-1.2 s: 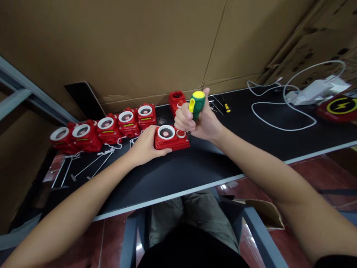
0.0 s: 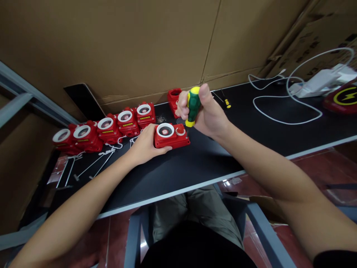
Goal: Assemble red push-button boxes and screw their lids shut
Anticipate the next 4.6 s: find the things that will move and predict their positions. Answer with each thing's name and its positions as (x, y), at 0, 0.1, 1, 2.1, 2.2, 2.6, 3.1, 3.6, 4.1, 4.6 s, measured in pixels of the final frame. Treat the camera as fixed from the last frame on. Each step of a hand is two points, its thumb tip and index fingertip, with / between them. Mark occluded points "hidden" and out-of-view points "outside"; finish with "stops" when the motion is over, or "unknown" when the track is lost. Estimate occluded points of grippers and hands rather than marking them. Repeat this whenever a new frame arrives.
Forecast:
green and yellow screwdriver: (192, 112) (192, 111) (205, 117) (213, 124) (212, 123) (205, 116) (209, 115) (212, 119) (214, 113) (213, 116)
red push-button box with white ring: (171, 137) (171, 137) (174, 142) (176, 143) (176, 143) (175, 140) stops
left hand: (170, 148)/(161, 132) (170, 148)/(161, 132) (172, 156)/(167, 133) (173, 157)/(167, 134) (173, 155)/(167, 134) (173, 152)/(166, 134) stops
right hand: (203, 80)/(182, 109) (199, 79)/(180, 105) (222, 85)/(211, 125) (234, 94)/(229, 119) (224, 91)/(222, 116) (209, 68)/(206, 106) (206, 77)/(208, 107) (211, 92)/(221, 113) (215, 86)/(225, 106) (209, 86)/(222, 109)

